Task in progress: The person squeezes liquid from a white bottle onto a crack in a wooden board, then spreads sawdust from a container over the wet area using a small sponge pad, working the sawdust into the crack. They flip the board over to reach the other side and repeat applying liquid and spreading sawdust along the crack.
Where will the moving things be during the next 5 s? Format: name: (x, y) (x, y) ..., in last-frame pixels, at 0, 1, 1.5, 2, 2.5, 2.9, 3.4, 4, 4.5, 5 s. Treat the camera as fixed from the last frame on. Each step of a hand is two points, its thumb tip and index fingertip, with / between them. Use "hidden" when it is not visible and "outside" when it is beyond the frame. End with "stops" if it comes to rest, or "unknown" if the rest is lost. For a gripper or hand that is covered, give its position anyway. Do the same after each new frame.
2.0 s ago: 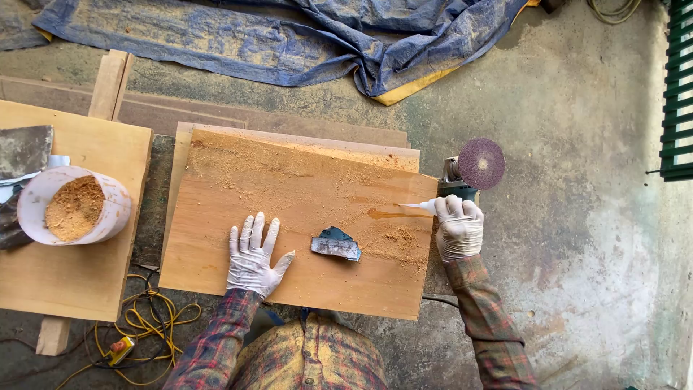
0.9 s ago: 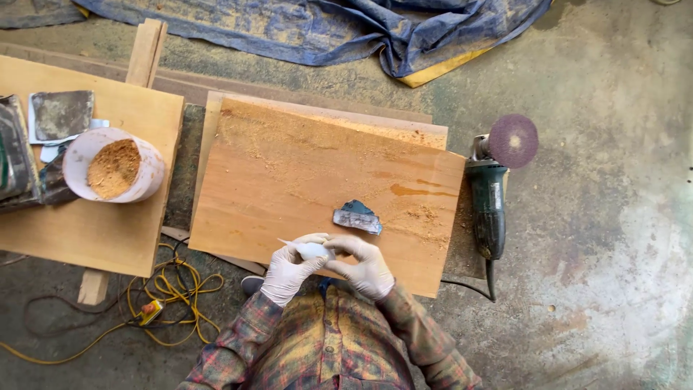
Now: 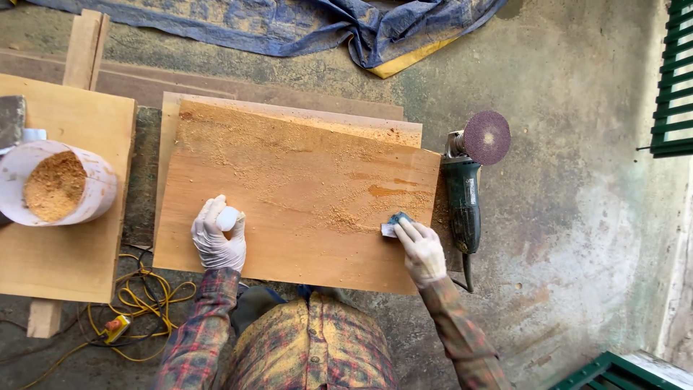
white squeeze bottle: (227, 219) (229, 218) (230, 218) (230, 215) (231, 216) (230, 215) (229, 216) (230, 215) (230, 216) (218, 238)
small blue sponge pad: (396, 225) (394, 196) (430, 169) (353, 162) (327, 213) (363, 205) (395, 195) (421, 201) (433, 173) (371, 168)
left hand: (245, 214)/(221, 202) (247, 213)/(221, 199) (248, 214)/(222, 201) (247, 212)/(223, 199) (249, 212)/(224, 200) (248, 212)/(222, 199) (246, 212)/(222, 200) (247, 212)/(222, 198) (248, 213)/(223, 201) (237, 232)/(209, 223)
right hand: (416, 237)/(401, 222) (409, 208)/(399, 196) (426, 177)/(424, 169) (369, 171)/(355, 164) (344, 230)/(325, 216) (370, 220)/(359, 207) (407, 205)/(397, 194) (434, 216)/(423, 202) (436, 186)/(422, 175) (385, 181)/(372, 170)

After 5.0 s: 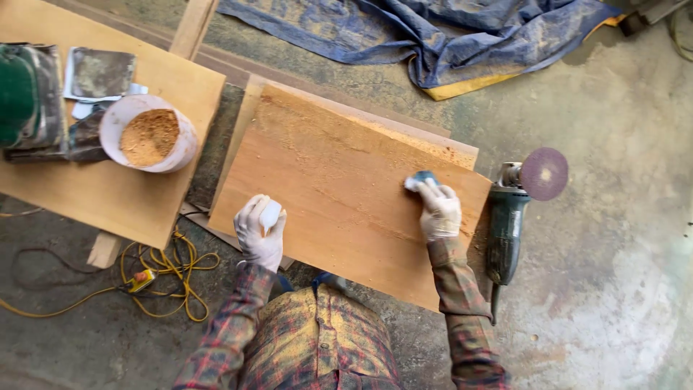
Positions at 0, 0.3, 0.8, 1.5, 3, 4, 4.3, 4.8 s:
white squeeze bottle: (270, 214) (237, 264) (238, 256) (166, 255) (283, 237) (304, 246) (297, 249) (293, 215)
small blue sponge pad: (420, 181) (468, 198) (415, 165) (331, 136) (415, 200) (429, 199) (420, 202) (432, 218)
left hand: (286, 213)/(266, 200) (255, 261)/(231, 249) (254, 252)/(232, 241) (188, 258)/(161, 236) (297, 241)/(284, 222) (318, 250)/(307, 232) (310, 252)/(298, 235) (306, 216)/(291, 202)
right hand: (432, 196)/(422, 183) (464, 212)/(451, 199) (409, 179)/(402, 167) (322, 142)/(312, 125) (427, 218)/(422, 201) (437, 219)/(432, 205) (429, 216)/(426, 204) (444, 228)/(438, 219)

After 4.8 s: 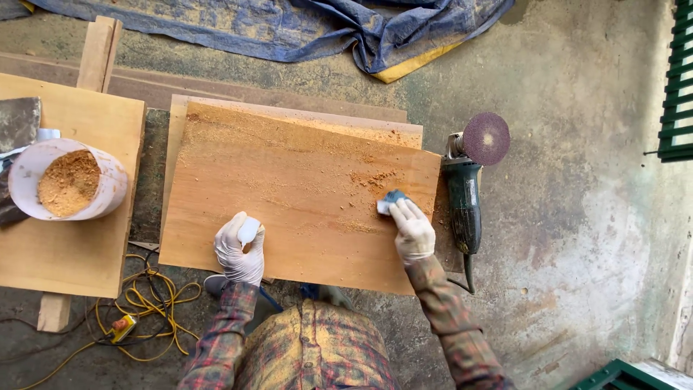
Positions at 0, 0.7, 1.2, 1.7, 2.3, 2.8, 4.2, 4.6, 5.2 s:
small blue sponge pad: (391, 203) (380, 160) (396, 204) (403, 182) (395, 196) (406, 208) (394, 203) (390, 177) (368, 198)
right hand: (404, 209)/(396, 202) (400, 175)/(381, 164) (411, 213)/(401, 202) (416, 194)/(405, 182) (405, 205)/(399, 195) (419, 218)/(411, 209) (405, 218)/(391, 209) (403, 186)/(391, 179) (384, 205)/(371, 199)

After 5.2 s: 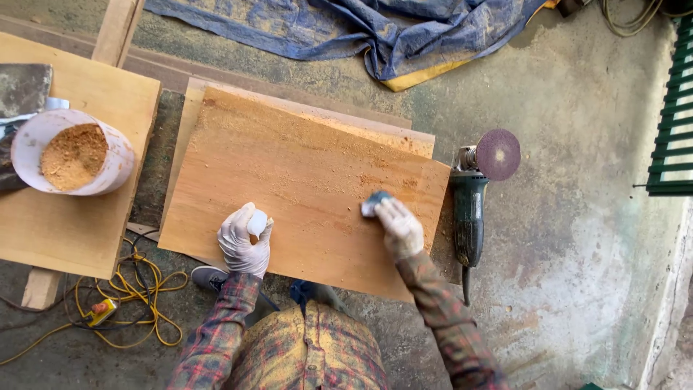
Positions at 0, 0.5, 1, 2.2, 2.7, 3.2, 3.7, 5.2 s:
white squeeze bottle: (257, 223) (256, 223) (255, 222) (256, 222) (255, 221) (74, 238) (15, 188) outside
small blue sponge pad: (375, 204) (381, 208) (391, 184) (418, 214) (378, 211) (393, 222) (54, 211) (62, 203)
cracked wooden board: (303, 197) (303, 197) (303, 197) (303, 197) (303, 197) (303, 197) (303, 197) (292, 234)
left hand: (273, 222)/(252, 208) (273, 220)/(252, 208) (273, 220)/(251, 207) (270, 219)/(250, 207) (270, 219)/(249, 206) (102, 220)/(71, 223) (51, 190)/(4, 173) (169, 254)/(186, 236)
right hand: (390, 212)/(378, 205) (394, 226)/(382, 213) (406, 203)/(394, 190) (422, 221)/(417, 215) (402, 225)/(388, 212) (397, 223)/(399, 216) (100, 232)/(68, 220) (410, 317)/(405, 308)

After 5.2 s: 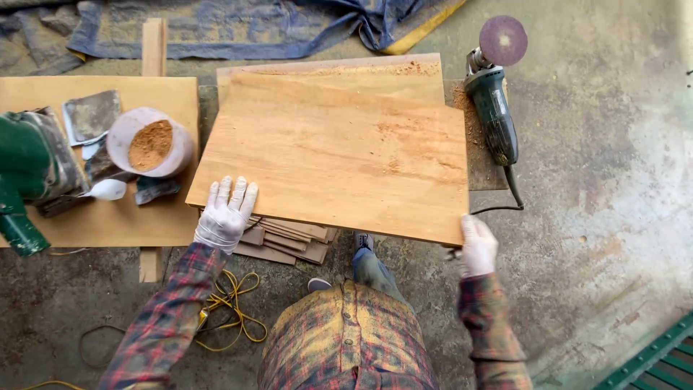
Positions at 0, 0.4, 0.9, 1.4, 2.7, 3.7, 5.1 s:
white squeeze bottle: (108, 190) (108, 190) (108, 190) (108, 190) (108, 190) (100, 202) (399, 109)
cracked wooden board: (336, 163) (372, 102) (358, 56) (359, 60) (352, 136) stops
plastic container of sawdust: (149, 143) (149, 143) (149, 143) (149, 143) (149, 143) (149, 143) (256, 106)
left hand: (241, 206)/(251, 185) (216, 87)/(233, 59) (240, 24)/outside (175, 2)/outside (250, 168)/(241, 159) (104, 219)/(90, 196) (276, 137)/(263, 135)
right hand: (467, 216)/(460, 214) (572, 81)/(531, 97) (550, 25)/(540, 35) (573, 25)/(546, 24) (400, 88)/(408, 90) (113, 211)/(105, 196) (413, 112)/(404, 103)

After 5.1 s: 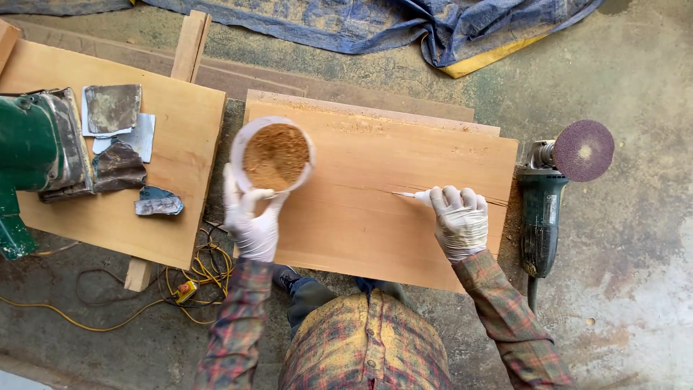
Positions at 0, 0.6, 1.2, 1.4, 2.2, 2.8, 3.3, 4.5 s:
white squeeze bottle: (428, 197) (430, 196) (445, 200) (456, 203) (479, 206) (436, 189) (448, 193) (472, 196)
plastic container of sawdust: (273, 156) (311, 140) stops
left hand: (286, 194)/(272, 191) (308, 197)/(268, 175) (304, 207)/(282, 188) stops
right hand: (443, 203)/(436, 194) (441, 199)/(438, 193) (455, 202)/(455, 199) (462, 204)/(466, 206) (484, 207)/(488, 210) (444, 192)/(444, 187) (468, 204)/(457, 190) (482, 199)/(482, 191)

